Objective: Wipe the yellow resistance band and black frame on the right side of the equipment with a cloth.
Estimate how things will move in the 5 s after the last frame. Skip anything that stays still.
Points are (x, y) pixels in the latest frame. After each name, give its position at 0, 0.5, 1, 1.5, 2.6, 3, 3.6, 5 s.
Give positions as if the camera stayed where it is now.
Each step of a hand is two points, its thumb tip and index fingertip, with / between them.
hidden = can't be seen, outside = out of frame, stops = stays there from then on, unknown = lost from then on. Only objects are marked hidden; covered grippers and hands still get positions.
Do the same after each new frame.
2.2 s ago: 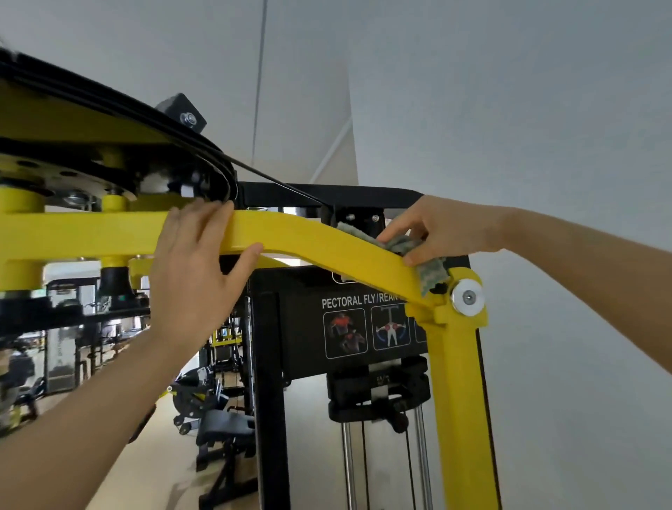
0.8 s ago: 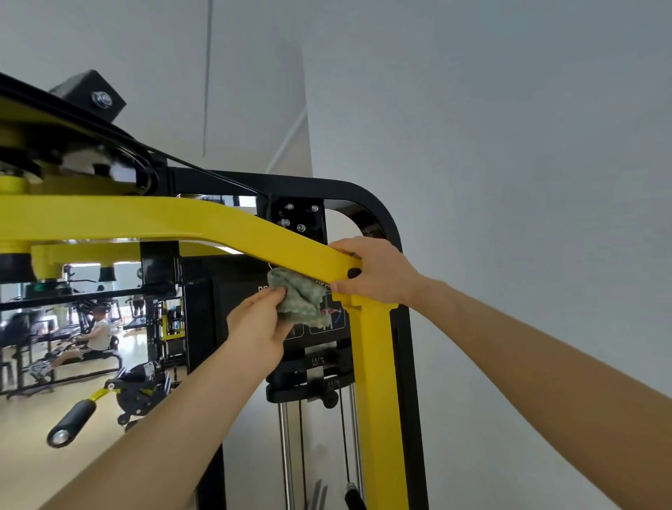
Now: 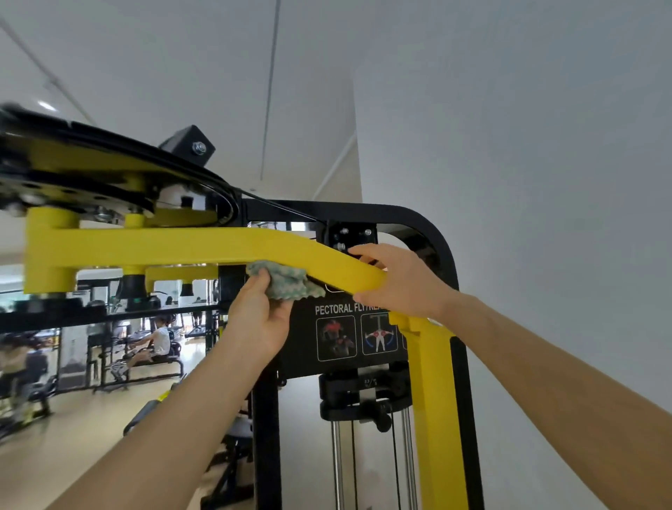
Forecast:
gray-green cleaning cloth: (286, 282) (195, 273) (204, 275) (289, 284) (415, 356) (444, 438) (440, 388) (433, 380)
yellow hinged machine arm with handles: (439, 426) (426, 423) (427, 435) (433, 426) (453, 471) (460, 500) (460, 500) (444, 458)
left hand: (267, 268)/(276, 266) (171, 261)/(187, 265) (186, 260)/(191, 267) (276, 269)/(266, 270) (410, 334)/(404, 333) (436, 409)/(439, 402) (404, 369)/(412, 365) (424, 357)/(408, 342)
right hand: (353, 297)/(350, 246) (310, 264)/(311, 237) (308, 261)/(309, 238) (317, 275)/(312, 233) (438, 348)/(434, 315) (439, 408)/(430, 381) (474, 365)/(478, 360) (441, 360)/(438, 344)

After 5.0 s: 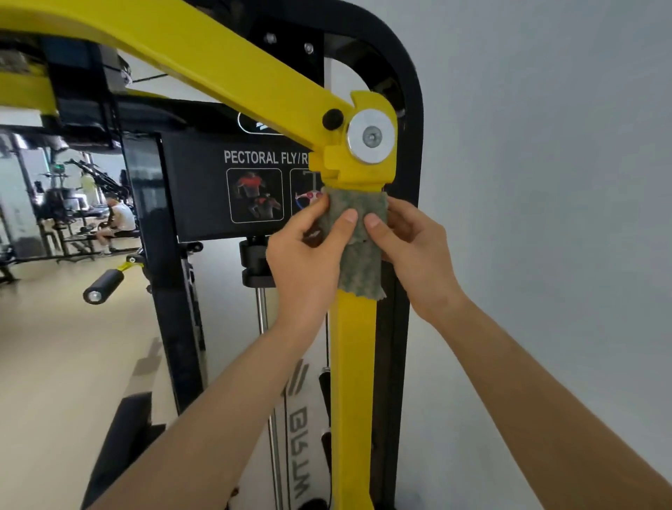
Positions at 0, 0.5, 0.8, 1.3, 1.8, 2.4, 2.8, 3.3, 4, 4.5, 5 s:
gray-green cleaning cloth: (357, 242) (357, 336) (356, 387) (355, 465) outside outside (343, 494) (356, 460) (360, 451) (357, 474) (321, 496)
yellow hinged machine arm with handles: (355, 326) (352, 327) (345, 319) (338, 312) (349, 336) (364, 343) (379, 324) (368, 312) (353, 313) (363, 322) (405, 345)
left hand: (346, 212)/(331, 193) (350, 316)/(335, 293) (345, 373)/(330, 351) (344, 465)/(335, 447) outside/(351, 509) outside (323, 484)/(319, 471) (342, 468)/(330, 444) (340, 444)/(331, 423) (353, 482)/(341, 453) (312, 470)/(311, 463)
right hand: (370, 218)/(372, 199) (367, 315)/(371, 288) (366, 372)/(369, 344) (367, 466)/(365, 447) outside/(378, 508) outside (365, 489)/(362, 476) (365, 463)/(368, 439) (368, 431)/(367, 412) (366, 490)/(371, 464) outside/(361, 483)

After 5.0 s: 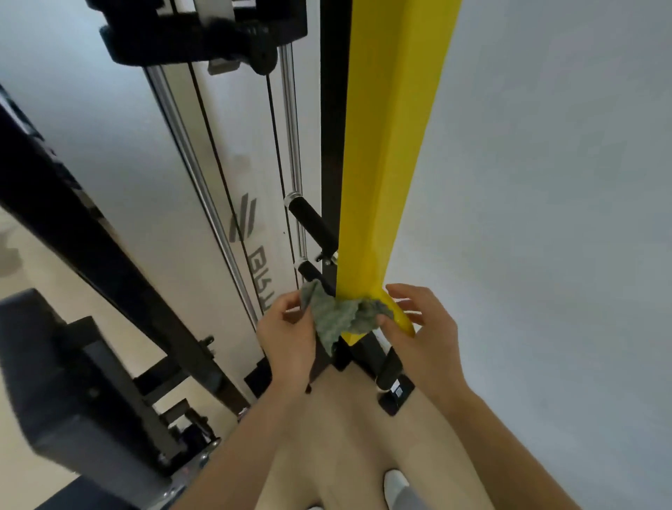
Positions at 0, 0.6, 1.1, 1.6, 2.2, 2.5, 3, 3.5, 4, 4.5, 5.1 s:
gray-green cleaning cloth: (338, 313) (339, 313) (348, 350) (346, 334) (335, 294) (334, 298) (332, 304) (334, 302) (336, 300) (313, 257) (327, 228)
yellow hinged machine arm with handles: (385, 142) (394, 146) (396, 154) (400, 154) (402, 155) (409, 156) (405, 157) (406, 153) (409, 148) (406, 127) (401, 94)
left hand: (316, 296)/(312, 290) (353, 322)/(338, 295) (341, 332)/(334, 325) (335, 315)/(335, 303) (339, 304)/(337, 278) (333, 309)/(344, 274) (312, 288)/(340, 288) (304, 272)/(342, 284) (317, 269)/(345, 278) (276, 237)/(305, 243) (303, 180)/(347, 198)
right hand: (380, 315)/(384, 290) (385, 322)/(390, 295) (393, 323)/(399, 293) (394, 326)/(399, 296) (392, 326)/(398, 296) (394, 327)/(400, 297) (393, 325)/(398, 296) (393, 323)/(398, 294) (394, 321)/(399, 292) (390, 321)/(390, 295) (362, 221)/(398, 183)

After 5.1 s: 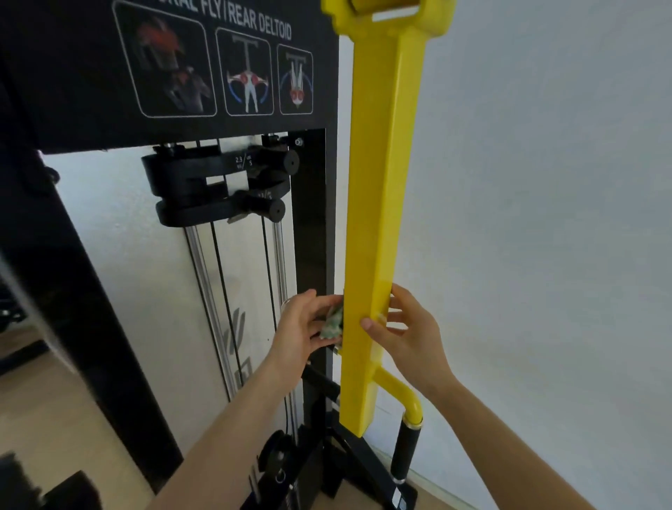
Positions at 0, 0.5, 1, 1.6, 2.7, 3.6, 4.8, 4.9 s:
gray-green cleaning cloth: (333, 325) (333, 283) (336, 253) (338, 207) (336, 116) (435, 336) (384, 377) (384, 385)
yellow hinged machine arm with handles: (373, 226) (373, 231) (372, 229) (371, 236) (374, 239) (378, 219) (363, 250) (358, 252)
left hand: (310, 291)/(344, 299) (302, 261)/(337, 265) (300, 225)/(341, 228) (315, 172)/(353, 178) (322, 76)/(345, 75) (418, 340)/(436, 321) (387, 360)/(356, 340) (396, 373)/(358, 356)
right hand: (365, 315)/(380, 282) (366, 312)/(378, 280) (366, 311)/(377, 277) (365, 282)/(377, 245) (362, 219)/(388, 179) (433, 344)/(429, 333) (385, 385)/(383, 371) (386, 391)/(380, 374)

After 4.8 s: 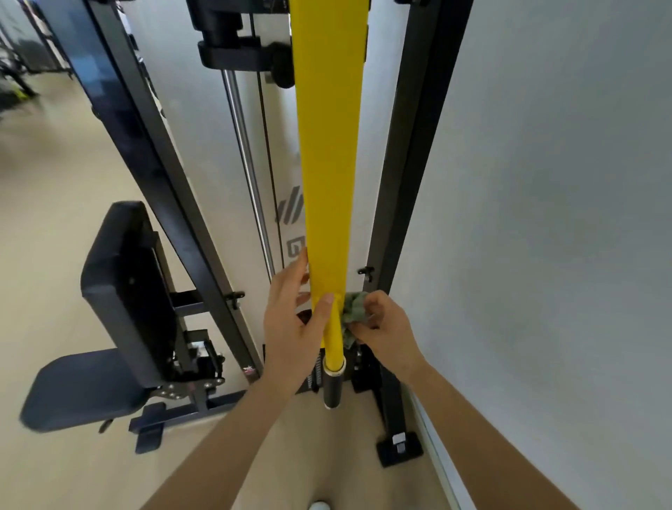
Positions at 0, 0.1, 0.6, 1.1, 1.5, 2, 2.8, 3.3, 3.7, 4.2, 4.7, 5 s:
gray-green cleaning cloth: (354, 314) (352, 322) (347, 301) (344, 321) (344, 311) (343, 342) (339, 304) (346, 253) (355, 182) (365, 50) (367, 39) outside
yellow hinged machine arm with handles: (329, 147) (323, 148) (298, 159) (303, 153) (309, 154) (303, 153) (290, 145) (287, 141) (313, 123) (309, 131) (306, 137) (329, 136)
left hand: (327, 289)/(303, 250) (334, 309)/(303, 267) (329, 313)/(298, 281) (332, 313)/(306, 276) (334, 310)/(307, 275) (332, 312)/(301, 277) (328, 310)/(301, 277) (330, 308)/(307, 279) (322, 151)/(285, 109) (318, 150)/(291, 113) (323, 149)/(290, 108) outside
right hand: (349, 321)/(356, 309) (350, 328)/(355, 310) (344, 311)/(342, 287) (341, 328)/(339, 317) (345, 309)/(340, 295) (342, 347)/(344, 335) (334, 312)/(334, 290) (337, 261)/(340, 234) (347, 195)/(354, 142) (359, 61)/outside (360, 44)/outside outside

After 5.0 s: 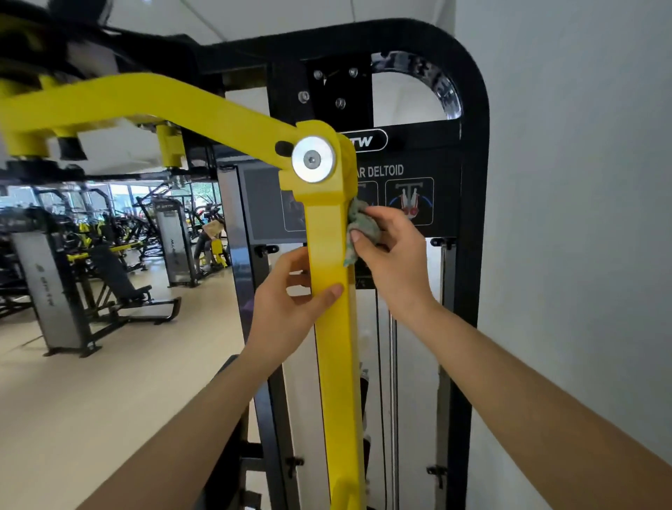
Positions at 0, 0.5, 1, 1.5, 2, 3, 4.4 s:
gray-green cleaning cloth: (361, 228) (379, 184) (447, 117) (420, 98) (362, 93) (336, 53) (465, 89)
yellow hinged machine arm with handles: (336, 347) (334, 328) (353, 202) stops
left hand: (338, 287)/(313, 250) (354, 263)/(337, 238) (440, 113)/(435, 112) (390, 40)/(388, 45) outside/(370, 10) (322, 35)/(316, 17) (463, 84)/(470, 43)
right hand: (355, 234)/(364, 211) (388, 186)/(388, 177) (459, 112)/(447, 105) (436, 94)/(432, 82) (376, 67)/(376, 61) (337, 39)/(327, 4) (476, 109)/(490, 57)

